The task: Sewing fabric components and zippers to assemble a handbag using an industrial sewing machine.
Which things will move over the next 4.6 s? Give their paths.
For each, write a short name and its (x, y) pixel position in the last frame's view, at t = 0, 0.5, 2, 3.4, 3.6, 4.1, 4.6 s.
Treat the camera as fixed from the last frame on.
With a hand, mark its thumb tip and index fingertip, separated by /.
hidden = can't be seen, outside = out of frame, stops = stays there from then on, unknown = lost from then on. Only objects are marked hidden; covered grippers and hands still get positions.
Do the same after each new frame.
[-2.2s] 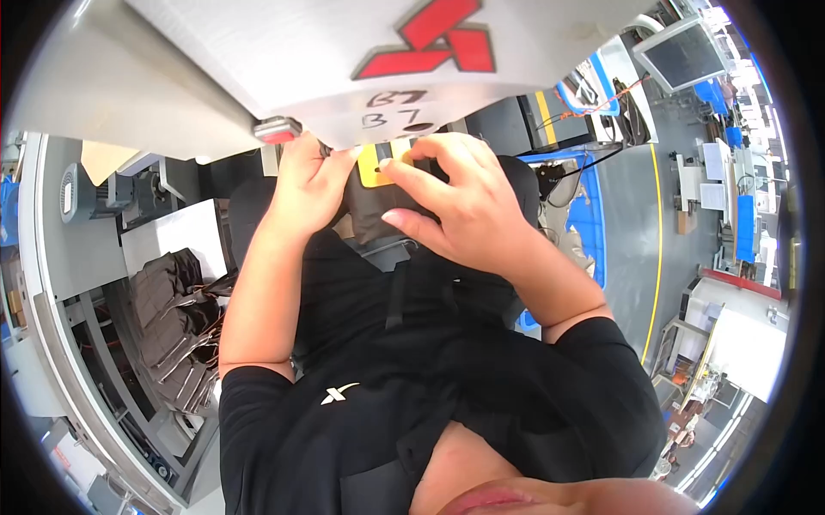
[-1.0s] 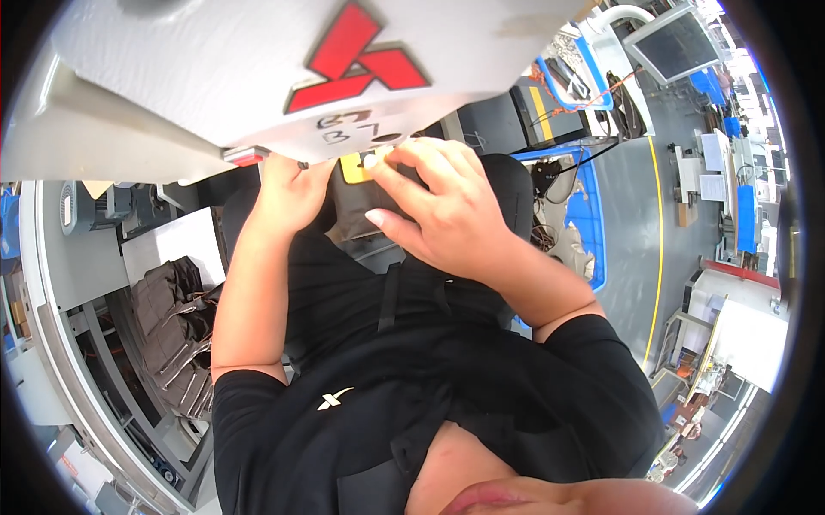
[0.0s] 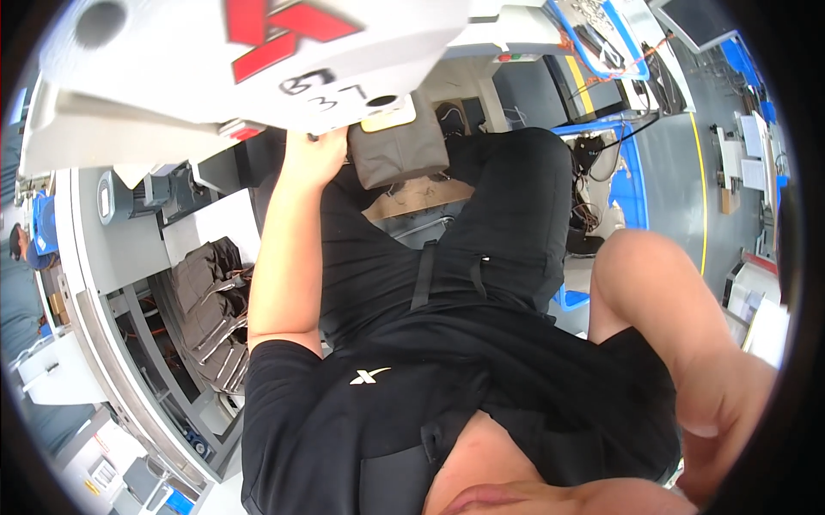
brown zippered pouch with strap: (397, 148) (404, 166) (442, 267) (416, 296) (419, 288) (427, 285) (423, 290)
left hand: (339, 115)/(346, 102) (396, 229)/(377, 203) (416, 331)/(402, 306) (404, 221)/(405, 237) (388, 216)/(399, 235) (400, 233)/(403, 242) (401, 243)/(401, 245)

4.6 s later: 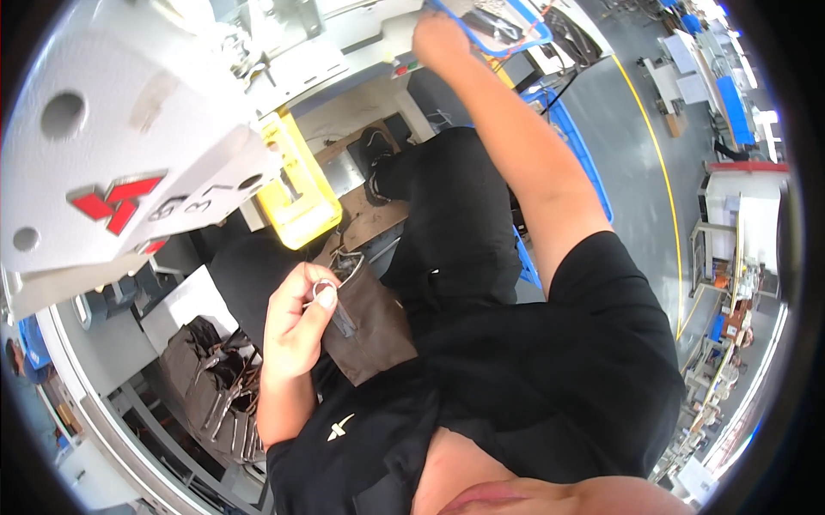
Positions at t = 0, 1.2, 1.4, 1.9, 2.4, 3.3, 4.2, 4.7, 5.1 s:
brown zippered pouch with strap: (367, 324) (366, 317) (367, 317) (385, 324) (360, 317) (382, 337) (366, 283) (370, 295) (363, 295)
black thread snips on orange cord: hidden (359, 206) (348, 206) (387, 270) (413, 286) (400, 262) (405, 366) (428, 399) (439, 395)
left hand: (333, 288)/(336, 289) (351, 283)/(355, 286) (352, 283)/(356, 284) (339, 281)/(345, 278) (310, 277)/(312, 252) (352, 321)/(329, 267) (329, 305)/(331, 286) (312, 342)/(309, 272) (310, 347)/(300, 271)
right hand: (425, 31)/(429, 23) (363, 224)/(333, 221) (360, 217)/(323, 219) (377, 294)/(349, 263) (400, 310)/(421, 271) (378, 302)/(358, 274) (416, 322)/(398, 318) (428, 331)/(403, 331) (439, 334)/(414, 331)

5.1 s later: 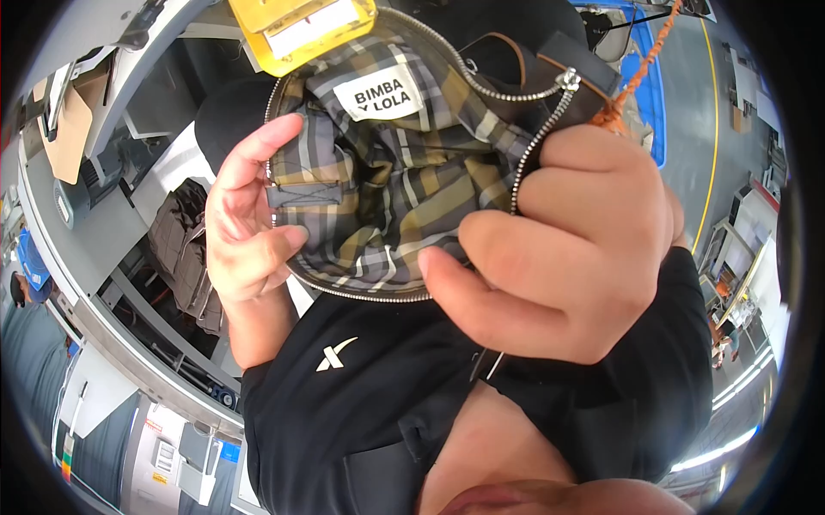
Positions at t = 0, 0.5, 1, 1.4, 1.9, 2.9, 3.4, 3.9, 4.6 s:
brown zippered pouch with strap: (393, 167) hidden hidden hidden hidden (102, 405) (161, 358) (184, 339) (167, 277)
black thread snips on orange cord: (487, 363) outside hidden hidden hidden hidden hidden hidden hidden
left hand: (296, 241)/(293, 119) (337, 224)/(307, 197) (238, 166)/(278, 139) (258, 138)/(295, 126) (225, 201)/(258, 201) (196, 271)/(165, 256) (212, 252)/(202, 221) (202, 270)/(189, 232) (220, 257)/(206, 234)
right hand: (502, 255)/(475, 252) outside unknown

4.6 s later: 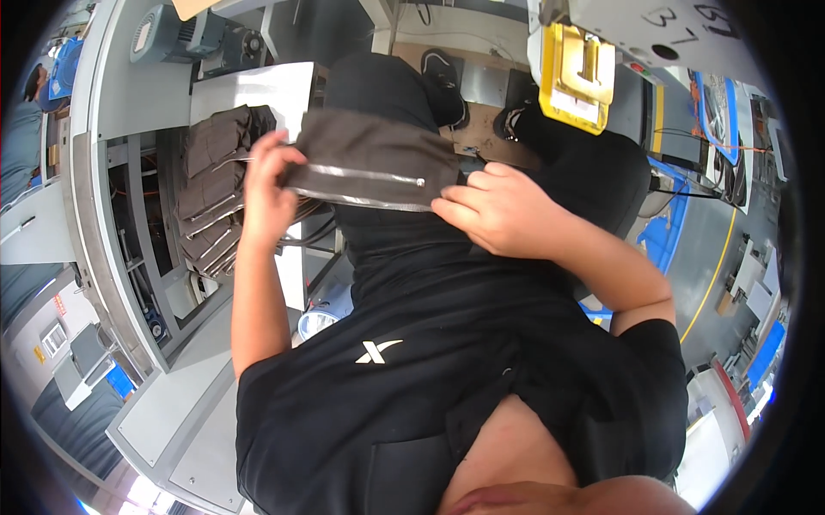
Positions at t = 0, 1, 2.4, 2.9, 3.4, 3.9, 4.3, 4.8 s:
brown zippered pouch with strap: (374, 161) (291, 161) (248, 161) (230, 162) (299, 130) stops
long black leather strip: hidden hidden hidden (696, 86) (743, 136) (586, 227) (554, 220) (574, 179)
left hand: (286, 191)/(296, 161) (268, 162)/(278, 139) (326, 140)/(312, 135) (293, 151)/(285, 151) (381, 124)/(378, 116) (546, 173)/(565, 142) (547, 169)/(566, 127) (553, 186)/(565, 141)
right hand: (463, 220)/(446, 205) (410, 198)/(392, 176) (698, 97)/(702, 95) (693, 98)/(698, 91) (759, 141)/(760, 138) (594, 235)/(613, 209) (544, 262)/(554, 241) (561, 206)/(581, 190)

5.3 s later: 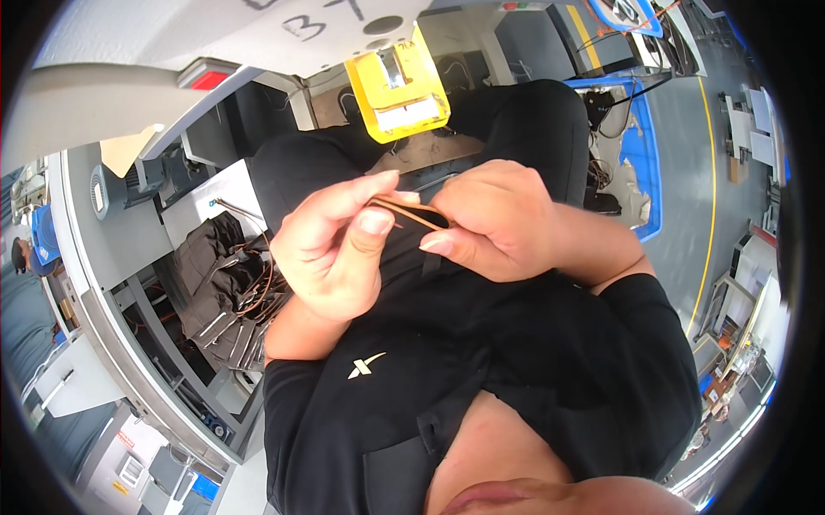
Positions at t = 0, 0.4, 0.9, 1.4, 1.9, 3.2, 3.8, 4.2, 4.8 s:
long black leather strip: (412, 209) (415, 223) (413, 208) (485, 74) hidden (375, 22) stops
short black leather strip: (407, 218) (408, 228) (405, 217) (426, 188) (392, 75) hidden (360, 74) (335, 84) hidden
left hand: (383, 218)/(379, 175) (379, 233)/(384, 190) (372, 212)/(385, 182) (447, 222)/(438, 189) (387, 136)/(397, 93) (366, 127)/(386, 63) (380, 134)/(377, 84) (333, 167)/(295, 110) (256, 160)/(232, 155)
right hand: (423, 252)/(446, 224) (424, 257)/(449, 233) (430, 243)/(452, 225) (468, 92)/(456, 78) (381, 37)/(388, 21) (443, 54)/(444, 43) outside (616, 108)/(614, 117) (549, 182)/(552, 182)

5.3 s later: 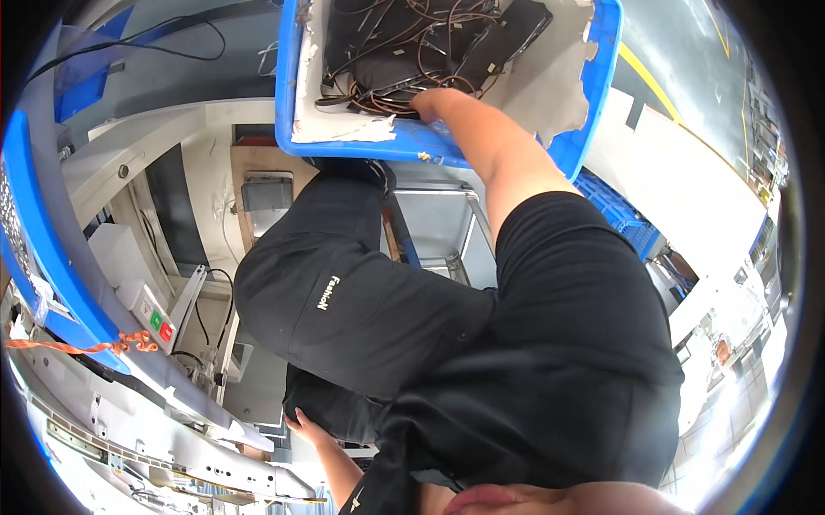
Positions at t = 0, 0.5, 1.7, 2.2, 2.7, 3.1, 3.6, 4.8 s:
brown zippered pouch with strap: hidden (402, 83) (379, 78) (388, 85) (363, 67) (420, 218) outside (378, 412)
left hand: (294, 410)/(285, 414) (291, 400)/(276, 409) (336, 366)/(323, 358) (331, 391)/(321, 383) (332, 379)/(322, 372) (330, 393)/(319, 388) (367, 456)/(335, 465) (370, 442)/(374, 434)
right hand: (430, 120)/(416, 112) (448, 69)/(457, 74) (264, 163)/(281, 183) (252, 124)/(279, 122) (328, 1)/outside unknown

